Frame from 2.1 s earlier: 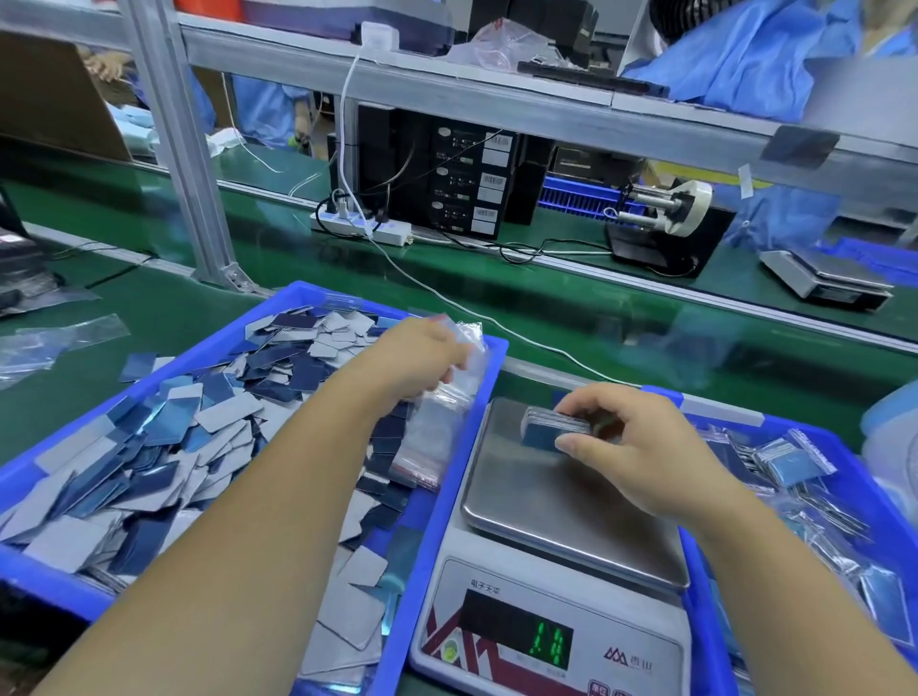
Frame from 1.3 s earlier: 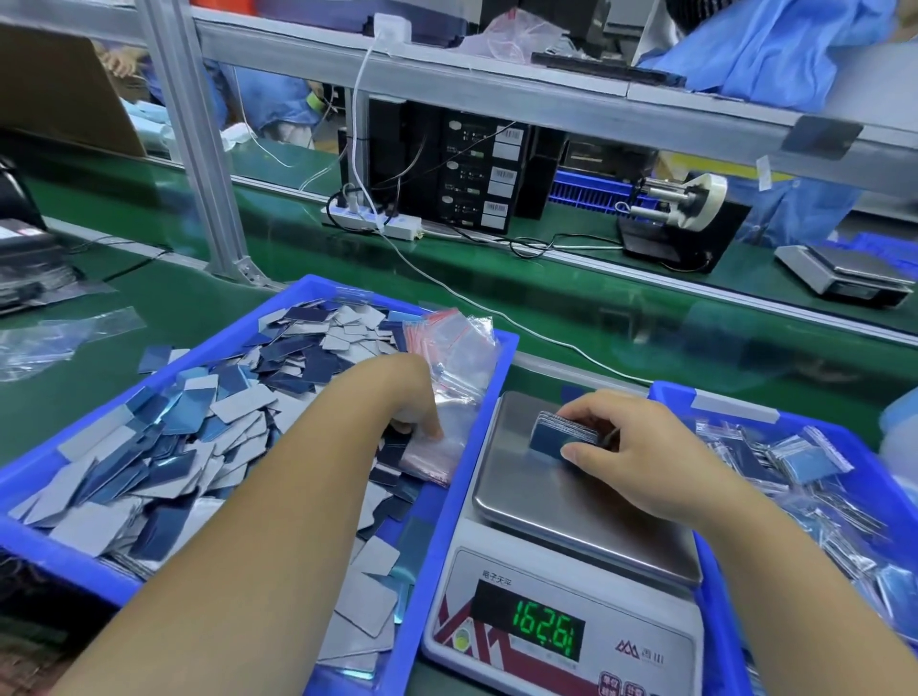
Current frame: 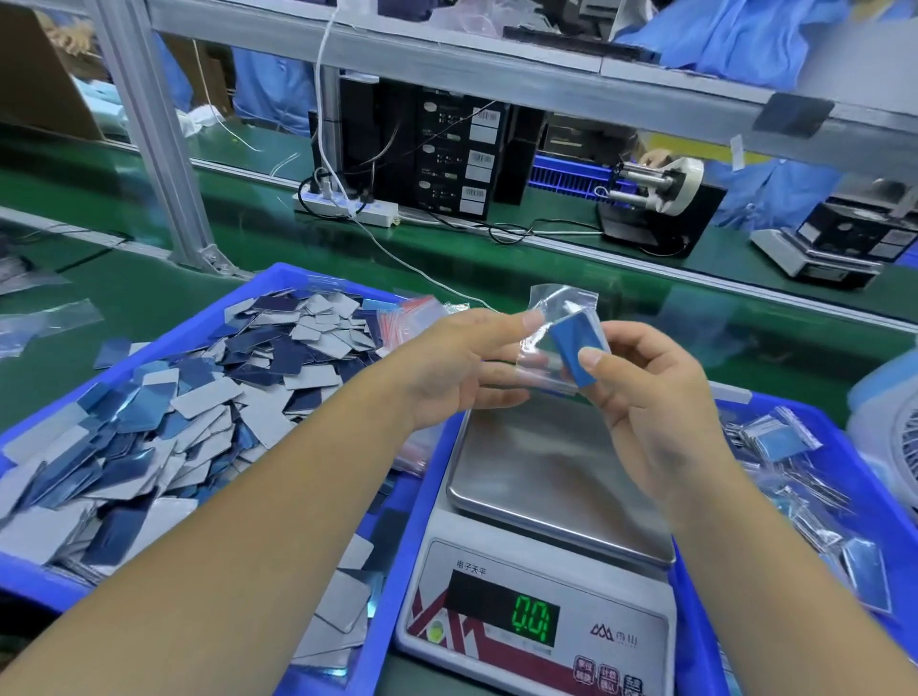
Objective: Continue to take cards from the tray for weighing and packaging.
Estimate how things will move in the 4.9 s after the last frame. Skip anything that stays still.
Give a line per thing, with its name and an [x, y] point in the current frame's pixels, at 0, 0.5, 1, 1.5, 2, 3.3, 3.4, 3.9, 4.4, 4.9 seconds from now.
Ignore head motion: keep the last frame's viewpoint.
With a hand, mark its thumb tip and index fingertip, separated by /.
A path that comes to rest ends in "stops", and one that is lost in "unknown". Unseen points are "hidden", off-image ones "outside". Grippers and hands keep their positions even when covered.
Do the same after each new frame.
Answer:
stack of blue cards: [579, 346] [567, 355] [566, 367] [540, 417] [553, 365] [554, 343] [550, 334] [524, 341] [522, 349] [547, 351]
small clear zip bag: [554, 334] [537, 337] [497, 321] [485, 312] [491, 315] [511, 303] [510, 301] [524, 323] [529, 335] [550, 350]
left hand: [545, 321]/[534, 334] [544, 406]/[548, 401] [511, 321]/[487, 347] [515, 335]/[494, 354] [529, 316]/[518, 352] [545, 348]/[549, 348] [541, 336]/[545, 333] [566, 371]/[564, 362] [567, 376]/[568, 362] [566, 378]/[579, 332]
right hand: [573, 357]/[582, 335] [568, 365]/[573, 338] [560, 379]/[566, 358] [533, 426]/[537, 417] [554, 377]/[552, 352] [560, 374]/[569, 348] [562, 372]/[572, 353] [559, 365]/[561, 355] [562, 355]/[562, 349] [588, 343]/[612, 318]

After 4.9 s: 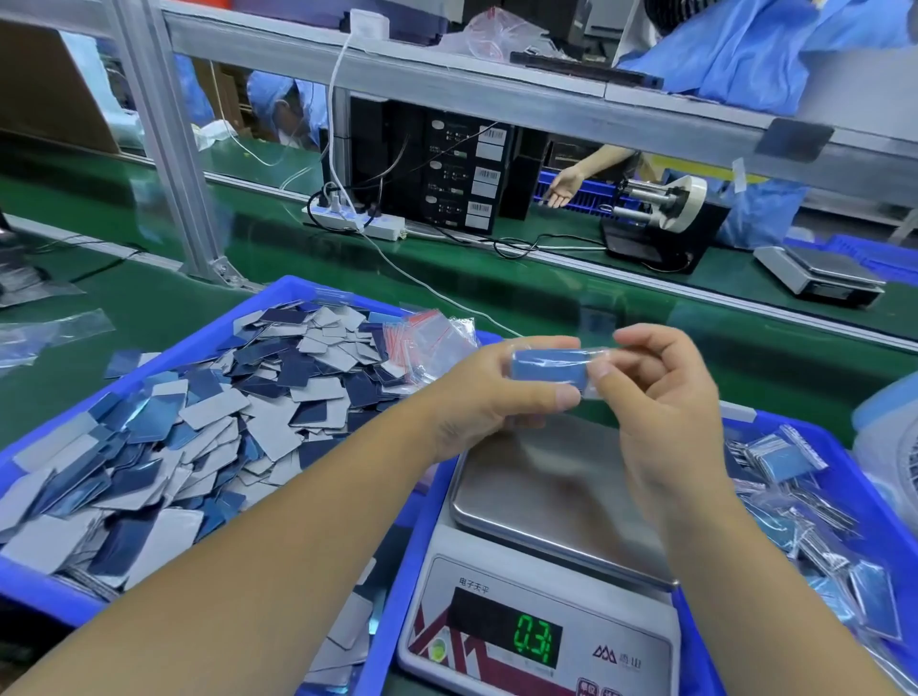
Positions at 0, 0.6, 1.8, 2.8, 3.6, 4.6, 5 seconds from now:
stack of blue cards: [551, 369] [548, 414] [549, 423] [552, 429] [550, 428] [555, 430] [569, 470]
small clear zip bag: [554, 367] [551, 399] [549, 412] [551, 420] [550, 416] [555, 418] [566, 457]
left hand: [570, 396]/[583, 350] [561, 398]/[554, 378] [538, 383]/[535, 384] [555, 392]/[557, 391] [539, 390]/[542, 389] [540, 392]/[541, 389] [546, 364]/[555, 384]
right hand: [592, 362]/[615, 337] [575, 382]/[577, 369] [570, 388]/[588, 381] [561, 392]/[590, 382] [562, 394]/[591, 385] [566, 398]/[586, 384] [585, 423]/[570, 411]

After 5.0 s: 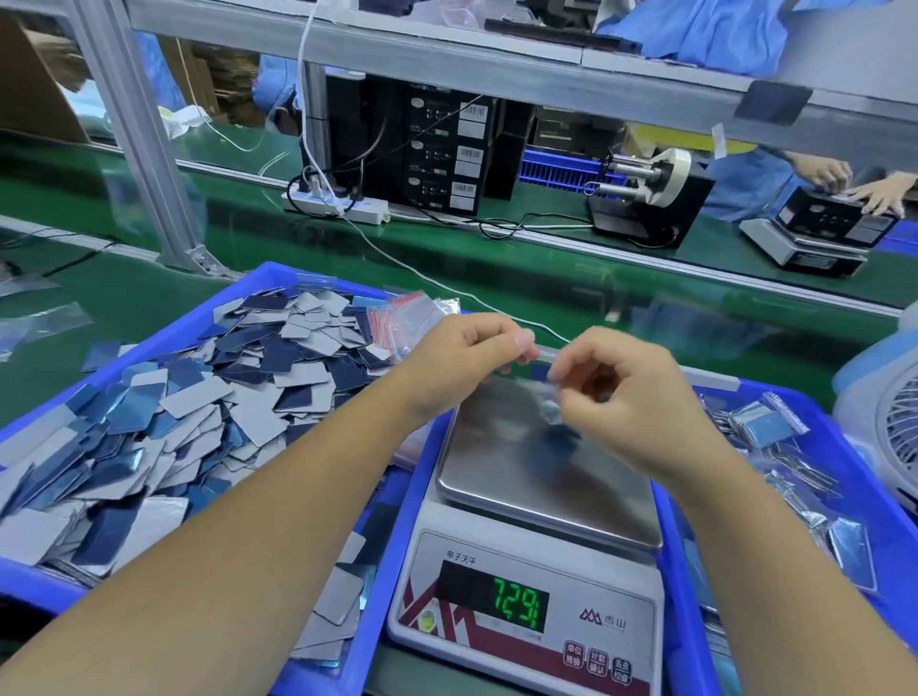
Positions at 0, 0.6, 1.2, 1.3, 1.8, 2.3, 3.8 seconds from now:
stack of blue cards: [552, 442] [544, 432] [544, 432] [544, 432] [544, 432] [603, 371] hidden
small clear zip bag: [549, 429] [539, 440] [539, 440] [539, 440] [539, 440] [596, 369] hidden
left hand: [527, 338]/[537, 358] [510, 330]/[512, 363] [497, 337]/[489, 370] [496, 337]/[486, 370] [501, 346]/[492, 377] [501, 351]/[493, 385] [367, 456]/[363, 372]
right hand: [567, 394]/[551, 383] [555, 392]/[557, 408] [563, 386]/[562, 402] [558, 387]/[558, 403] [563, 459]/[510, 408] [596, 386]/[596, 360] [496, 430]/[491, 435]

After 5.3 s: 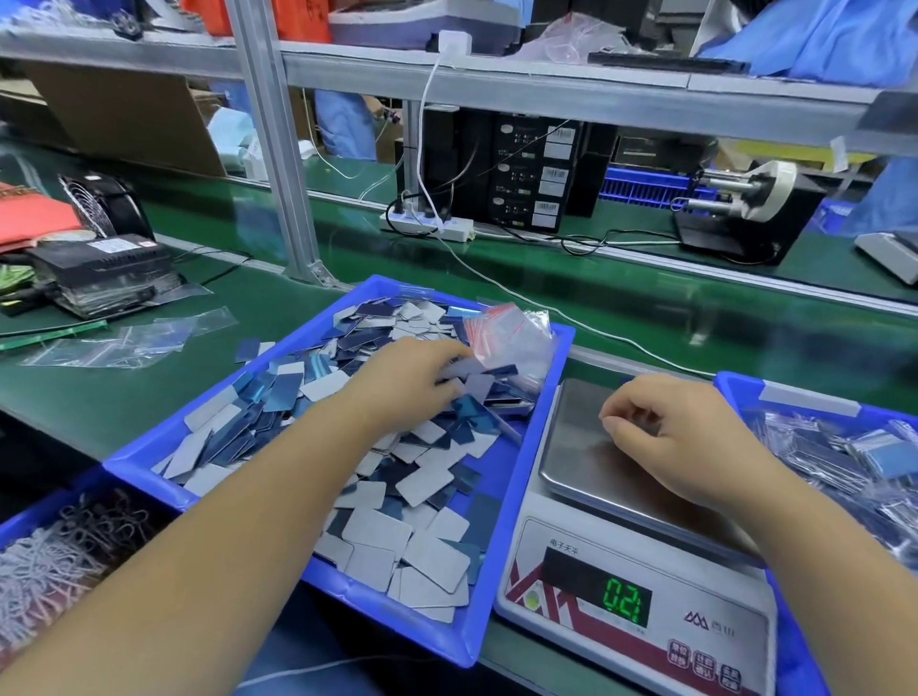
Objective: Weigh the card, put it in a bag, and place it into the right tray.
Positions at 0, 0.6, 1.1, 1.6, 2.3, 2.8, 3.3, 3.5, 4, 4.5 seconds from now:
handful of blue and white cards: [470, 377] [442, 361] [607, 343] [635, 450] [620, 438] [620, 438] [619, 436] [614, 433] [615, 431] [650, 449]
single blue card: hidden hidden hidden hidden hidden hidden hidden hidden [565, 420] [481, 418]
single white card: hidden hidden hidden hidden [557, 422] [557, 422] [560, 432] [550, 429] [534, 423] hidden
left hand: [456, 379]/[469, 356] [440, 345]/[442, 339] [583, 340]/[601, 334] [602, 454]/[640, 444] [506, 352]/[532, 342] [574, 379]/[560, 384] [586, 408]/[562, 399] [572, 409]/[561, 404] [550, 403]/[554, 397] [483, 372]/[482, 381]
right hand: [608, 424]/[606, 431] [620, 415]/[618, 424] [716, 366]/[701, 377] [726, 371]/[710, 384] [676, 386]/[669, 402] [640, 409]/[646, 414] [604, 443]/[617, 409] [604, 444]/[616, 413] [588, 458]/[583, 413] [624, 402]/[630, 409]

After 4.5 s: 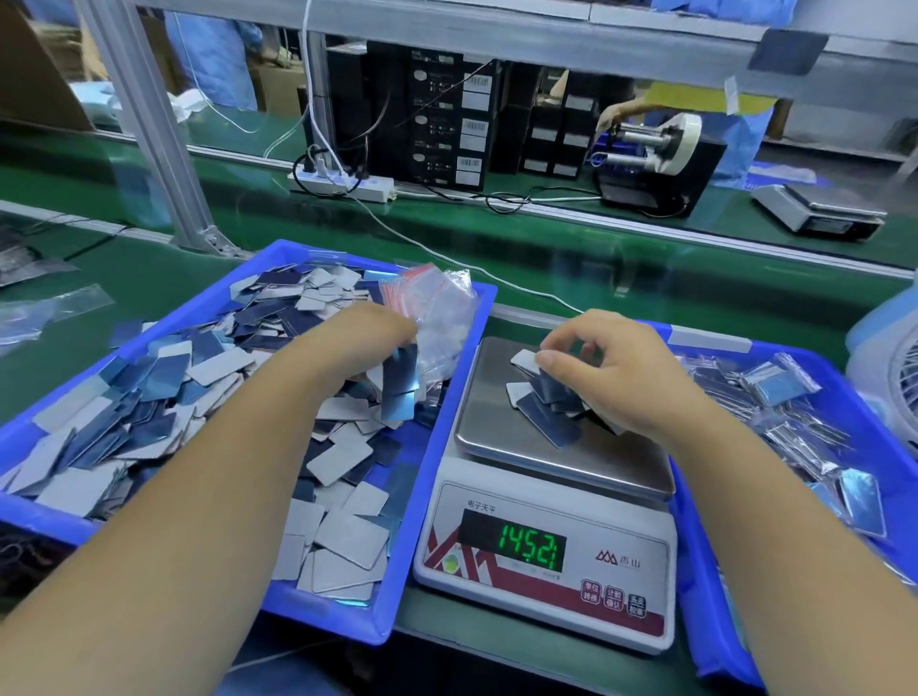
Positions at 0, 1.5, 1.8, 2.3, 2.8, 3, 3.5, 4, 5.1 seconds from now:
handful of blue and white cards: [551, 397] [551, 397] [551, 397] [551, 397] [551, 397] [551, 397] [551, 397] [551, 397] [578, 396]
single blue card: [400, 385] [433, 363] [437, 339] [437, 336] [526, 371] [577, 386] [577, 393] [577, 393] hidden
single white card: hidden hidden hidden hidden [493, 356] [550, 371] [540, 369] [540, 369] [546, 374]
left hand: [397, 336]/[395, 346] [405, 339]/[444, 336] [404, 303]/[442, 282] [397, 303]/[436, 276] [500, 330]/[524, 310] [542, 337]/[580, 330] [475, 318]/[502, 309] [496, 342]/[524, 332] [536, 391]/[560, 358]
right hand: [535, 355]/[543, 362] [548, 354]/[547, 363] [550, 352]/[547, 360] [546, 351]/[545, 356] [579, 327]/[574, 338] [590, 331]/[582, 339] [600, 330]/[597, 345] [571, 366]/[590, 373] [581, 410]/[603, 390]

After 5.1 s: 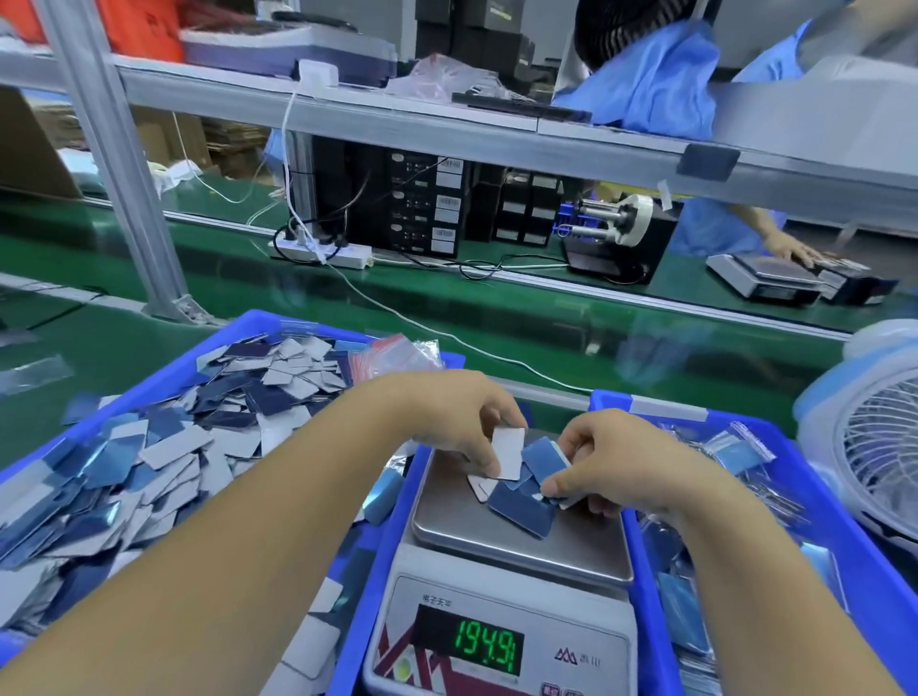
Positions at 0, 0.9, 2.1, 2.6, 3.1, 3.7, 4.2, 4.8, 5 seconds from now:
handful of blue and white cards: [529, 484] [507, 479] [523, 456] [505, 437] [498, 442] [496, 446] [501, 446] [498, 443] [491, 441]
single white card: [506, 452] [477, 452] hidden hidden hidden hidden hidden hidden hidden
left hand: [496, 471]/[520, 435] [461, 457]/[457, 455] [508, 480]/[506, 440] [502, 459]/[513, 413] [505, 452]/[520, 410] [492, 452]/[503, 436] [489, 452]/[510, 416] [488, 449]/[521, 393] [494, 449]/[512, 394]
right hand: [540, 491]/[562, 469] [509, 498]/[529, 452] [505, 480]/[525, 442] [502, 453]/[500, 413] [505, 434]/[498, 403] [589, 359]/[573, 360] [534, 434]/[515, 435] [515, 426]/[504, 404] [515, 428]/[493, 418]

